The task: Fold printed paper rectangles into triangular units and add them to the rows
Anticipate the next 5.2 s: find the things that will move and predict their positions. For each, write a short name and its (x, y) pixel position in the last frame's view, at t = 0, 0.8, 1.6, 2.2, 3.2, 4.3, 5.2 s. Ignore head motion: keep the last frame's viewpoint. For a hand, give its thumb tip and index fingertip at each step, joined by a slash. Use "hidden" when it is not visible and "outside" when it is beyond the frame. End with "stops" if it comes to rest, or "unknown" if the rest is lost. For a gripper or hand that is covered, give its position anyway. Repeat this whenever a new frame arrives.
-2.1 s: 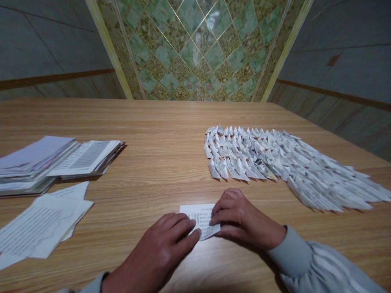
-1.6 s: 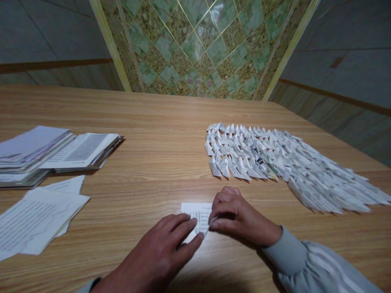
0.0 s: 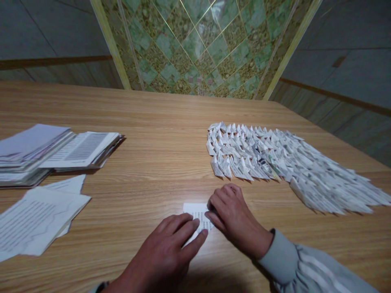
small folded printed paper: (199, 218) (202, 217) (203, 222) (198, 226) (196, 226) (197, 225) (194, 221)
left hand: (185, 239)/(207, 234) (190, 243)/(209, 234) (197, 237)/(200, 231) (203, 250)/(199, 234) (189, 226)/(188, 231) (188, 223)/(190, 228) (186, 220)/(184, 189)
right hand: (207, 212)/(212, 210) (224, 205)/(223, 201) (214, 213)/(205, 213) (204, 238)/(205, 229) (202, 221)/(205, 225) (211, 217)/(208, 218) (203, 220)/(209, 224)

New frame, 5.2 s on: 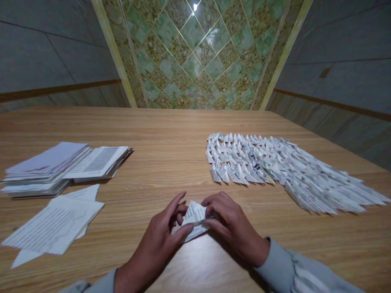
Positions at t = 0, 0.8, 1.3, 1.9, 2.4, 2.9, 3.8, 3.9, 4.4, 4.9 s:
left hand: (187, 222)/(186, 194) (195, 231)/(192, 199) (195, 232)/(193, 201) (195, 229)/(193, 204) (197, 226)/(194, 220) (195, 226)/(192, 220) (192, 232)/(189, 236) (190, 229)/(188, 233) (190, 226)/(187, 231) (188, 223)/(183, 228)
right hand: (203, 220)/(208, 223) (198, 231)/(199, 230) (201, 229)/(203, 224) (204, 217)/(210, 205) (210, 205)/(209, 200) (196, 230)/(200, 232) (205, 226)/(206, 229) (206, 227)/(208, 229) (207, 222)/(211, 226) (208, 220)/(213, 219)

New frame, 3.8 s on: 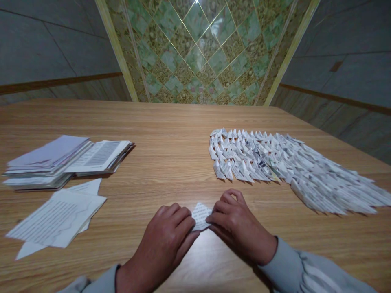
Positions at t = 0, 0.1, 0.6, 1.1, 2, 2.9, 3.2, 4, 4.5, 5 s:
small folded printed paper: (201, 217) (201, 215) (201, 214) (201, 214) (204, 214) (204, 213) (202, 209) (203, 218) (204, 223) (207, 217)
left hand: (195, 229)/(192, 233) (193, 226)/(191, 230) (193, 222)/(190, 227) (191, 219)/(186, 224) (191, 217)/(195, 218) (202, 224)/(201, 223) (198, 212)/(196, 221) (194, 213)/(194, 223) (203, 225)/(203, 229) (194, 214)/(195, 223)
right hand: (208, 223)/(209, 226) (210, 224)/(211, 226) (210, 219)/(215, 223) (211, 217)/(216, 216) (219, 206)/(221, 207) (211, 225)/(214, 225) (206, 215)/(209, 217) (212, 210)/(219, 216) (203, 223)/(210, 225) (223, 206)/(229, 211)

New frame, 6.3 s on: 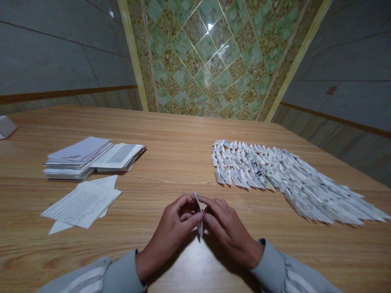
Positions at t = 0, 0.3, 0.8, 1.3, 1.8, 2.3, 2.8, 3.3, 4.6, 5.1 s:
small folded printed paper: (200, 216) (204, 217) (200, 216) (198, 215) (198, 216) (203, 215) (200, 216) (201, 220) (209, 215) (208, 213)
left hand: (205, 215)/(202, 211) (207, 220)/(203, 216) (200, 214)/(199, 203) (197, 211)/(199, 205) (191, 212)/(199, 218) (194, 207)/(201, 203) (200, 208)/(201, 219) (203, 211)/(204, 221) (203, 218)/(202, 216) (204, 219)/(200, 208)
right hand: (205, 216)/(195, 199) (206, 211)/(201, 202) (210, 216)/(204, 208) (208, 216)/(202, 216) (207, 213)/(206, 210) (207, 208)/(210, 210) (206, 210)/(208, 216) (207, 210)/(209, 216) (206, 211)/(211, 210) (204, 214)/(208, 216)

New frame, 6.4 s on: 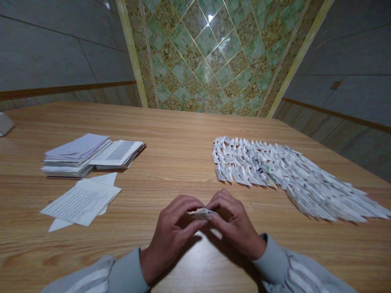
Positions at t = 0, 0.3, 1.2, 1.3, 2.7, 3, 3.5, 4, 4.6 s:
small folded printed paper: (203, 214) (205, 215) (208, 225) (209, 226) (200, 208) (200, 206) (203, 209) (204, 215) (204, 214)
left hand: (204, 217)/(204, 212) (204, 217)/(208, 215) (207, 218)/(207, 225) (205, 216)/(208, 221) (209, 218)/(207, 221) (204, 217)/(206, 222) (197, 210)/(202, 214) (203, 222)/(202, 220) (197, 213)/(198, 220)
right hand: (205, 213)/(206, 217) (206, 212)/(209, 213) (207, 209)/(213, 219) (209, 207)/(215, 217) (209, 206)/(211, 213) (207, 208)/(216, 221) (208, 212)/(209, 208) (208, 213)/(211, 218) (208, 216)/(210, 216)

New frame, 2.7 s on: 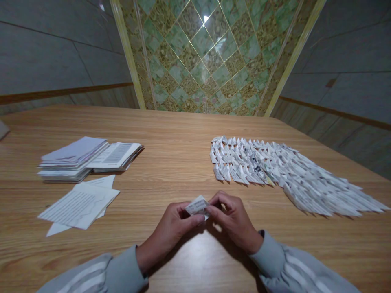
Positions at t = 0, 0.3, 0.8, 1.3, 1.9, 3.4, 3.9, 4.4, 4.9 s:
small folded printed paper: (198, 208) (198, 206) (201, 208) (203, 214) (203, 214) (202, 216) (201, 216) (202, 215) (204, 214)
left hand: (206, 218)/(205, 220) (202, 216)/(204, 221) (195, 209)/(200, 213) (202, 221)/(200, 219) (196, 213)/(197, 219) (193, 210)/(190, 214) (194, 210)/(193, 210) (196, 209)/(196, 213) (199, 209)/(200, 213)
right hand: (206, 205)/(209, 212) (205, 207)/(214, 220) (206, 211)/(207, 207) (206, 212)/(210, 217) (206, 215)/(208, 215) (209, 212)/(214, 214) (205, 216)/(208, 209) (204, 215)/(207, 211) (204, 209)/(212, 216)

